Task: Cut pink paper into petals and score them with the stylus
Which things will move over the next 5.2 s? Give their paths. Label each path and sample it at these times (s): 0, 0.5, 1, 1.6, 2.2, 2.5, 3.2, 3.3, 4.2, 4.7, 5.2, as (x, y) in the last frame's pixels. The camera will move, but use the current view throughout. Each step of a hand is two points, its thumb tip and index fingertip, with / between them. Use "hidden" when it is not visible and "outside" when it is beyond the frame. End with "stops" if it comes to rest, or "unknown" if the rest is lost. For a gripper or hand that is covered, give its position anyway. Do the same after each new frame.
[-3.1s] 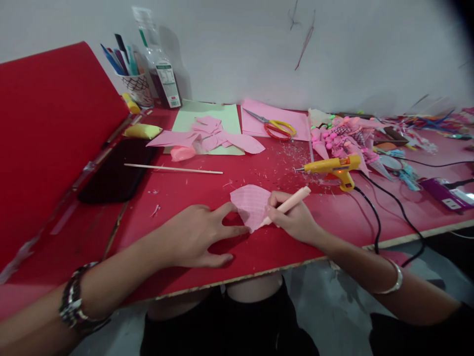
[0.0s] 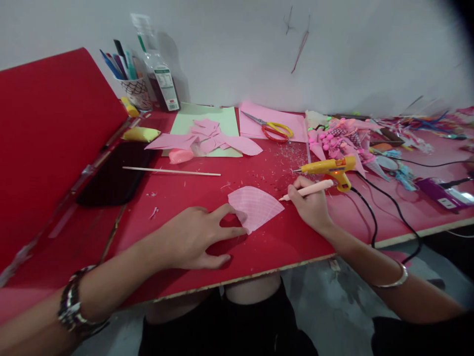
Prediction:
cream stylus pen: (307, 190) (288, 209) (297, 198) (300, 204) (300, 203) (308, 198) (284, 206) (275, 206) (253, 113) (180, 147) (282, 190)
pink paper petal: (253, 208) (251, 208) (252, 208) (252, 208) (252, 208) (253, 207) (254, 206) (250, 208) (235, 149) (245, 148) (245, 148)
left hand: (228, 254)/(248, 234) (229, 255)/(248, 234) (228, 254)/(248, 235) (229, 255)/(248, 234) (229, 255)/(248, 234) (229, 255)/(247, 234) (227, 248)/(248, 231) (225, 245)/(246, 231) (218, 235)/(221, 230) (214, 235)/(221, 230) (213, 231)/(218, 231)
right hand: (289, 187)/(298, 198) (266, 212)/(274, 220) (277, 197)/(287, 207) (278, 202)/(285, 212) (280, 203)/(286, 213) (288, 196)/(296, 206) (274, 210)/(272, 200) (268, 214)/(267, 204) (242, 132)/(234, 129) (178, 135)/(181, 143) (268, 188)/(261, 189)

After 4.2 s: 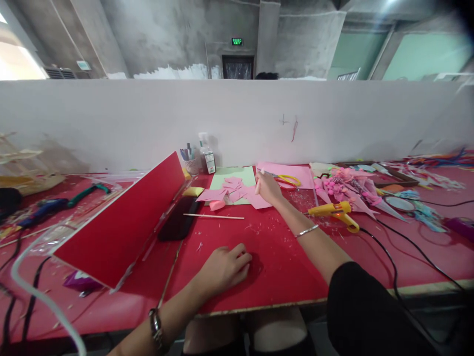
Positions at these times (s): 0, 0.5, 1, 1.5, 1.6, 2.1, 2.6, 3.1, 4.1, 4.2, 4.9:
cream stylus pen: (267, 174) (221, 198) (291, 227) (298, 263) (293, 257) (288, 222) (287, 235) (286, 238) (291, 235) (292, 234) (285, 235)
pink paper petal: hidden hidden (261, 218) (272, 243) stops
left hand: (246, 264)/(248, 261) (243, 264)/(248, 261) (243, 259)/(246, 261) (259, 244)/(263, 234) (259, 246)/(265, 229) (258, 249)/(263, 230) (262, 250)/(266, 236) stops
right hand: (260, 186)/(255, 185) (221, 191)/(222, 196) (280, 225)/(276, 226) (291, 255)/(290, 258) (285, 255)/(281, 253) (274, 227)/(275, 230) (272, 244)/(281, 245) (272, 246)/(281, 249) (277, 242)/(288, 246) (277, 241)/(289, 245) (269, 244)/(280, 247)

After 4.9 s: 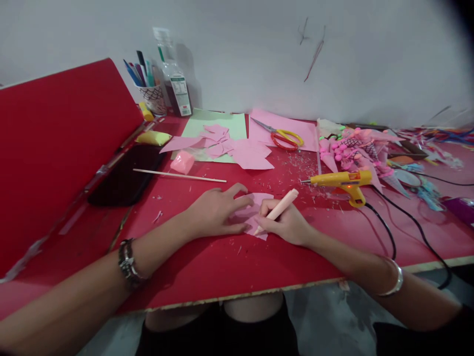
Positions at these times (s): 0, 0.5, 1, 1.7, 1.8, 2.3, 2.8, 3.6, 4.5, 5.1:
cream stylus pen: (277, 211) (278, 211) (285, 205) (272, 206) (272, 206) (272, 207) (279, 198) (276, 208) (274, 206) (280, 193)
left hand: (246, 225)/(250, 206) (246, 225)/(251, 204) (247, 226)/(252, 204) (243, 223)/(251, 205) (242, 224)/(251, 206) (242, 223)/(252, 204) (243, 223)/(253, 204) (237, 221)/(245, 202) stops
right hand: (254, 220)/(268, 225) (256, 217)/(269, 224) (266, 211)/(280, 219) (249, 214)/(263, 220) (249, 215)/(265, 221) (252, 214)/(266, 221) (265, 208)/(278, 211) (251, 217)/(257, 217) (254, 212)/(264, 217) (268, 201)/(280, 204)

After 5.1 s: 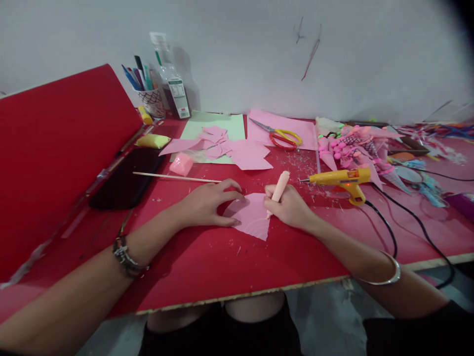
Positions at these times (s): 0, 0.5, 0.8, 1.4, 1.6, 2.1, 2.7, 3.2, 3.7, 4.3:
cream stylus pen: (278, 193) (267, 202) (257, 205) (268, 196) (271, 192) (274, 186) (268, 190) (249, 199) (250, 199) (272, 191)
pink paper petal: (251, 215) (247, 217) (245, 220) (249, 216) (250, 215) (250, 215) (250, 217) (247, 224) (247, 223) (249, 216)
left hand: (238, 223)/(244, 202) (233, 221)/(243, 204) (233, 221)/(242, 208) (234, 221)/(244, 203) (234, 221)/(243, 202) (234, 221)/(244, 202) (230, 218)/(241, 206) (225, 216)/(237, 212) (227, 214)/(239, 208) (228, 215)/(242, 202)
right hand: (267, 201)/(279, 204) (245, 207)/(256, 213) (237, 213)/(250, 218) (251, 202)/(263, 208) (256, 199)/(270, 204) (266, 197)/(277, 200) (247, 195)/(256, 202) (231, 209)/(244, 214) (232, 208)/(245, 213) (256, 196)/(268, 204)

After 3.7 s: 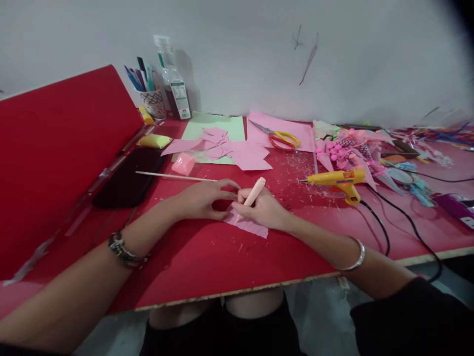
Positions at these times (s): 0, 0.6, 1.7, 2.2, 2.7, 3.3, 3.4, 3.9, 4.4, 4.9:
cream stylus pen: (251, 198) (272, 191) (290, 186) (245, 198) (245, 197) (270, 188) (274, 187) (291, 188) (302, 186) (243, 195)
right hand: (234, 207)/(246, 211) (256, 196)/(268, 203) (269, 188)/(278, 197) (227, 207)/(237, 213) (229, 204)/(240, 210) (254, 192)/(263, 200) (257, 191)/(267, 199) (274, 190)/(283, 200) (279, 185)/(285, 194) (223, 203)/(236, 207)

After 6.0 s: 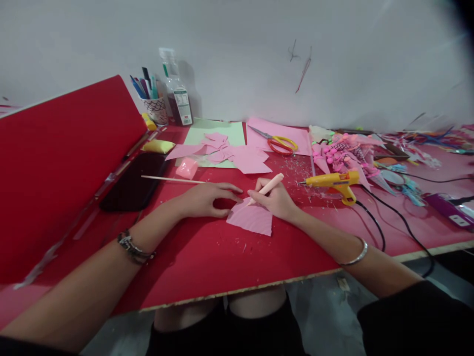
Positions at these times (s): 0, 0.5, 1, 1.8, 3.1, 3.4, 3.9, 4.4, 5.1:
cream stylus pen: (266, 189) (285, 186) (294, 187) (255, 191) (262, 187) (260, 186) (267, 174) (273, 169) (257, 192)
pink paper petal: (251, 216) (252, 214) (253, 214) (250, 219) (253, 205) (254, 205) (257, 201) (258, 200) (252, 203)
right hand: (250, 192)/(261, 198) (269, 188)/(279, 195) (279, 187)/(287, 196) (237, 195)/(248, 200) (247, 191)/(256, 195) (244, 190)/(255, 195) (251, 178)/(260, 183) (259, 171)/(266, 178) (256, 202)/(245, 188)

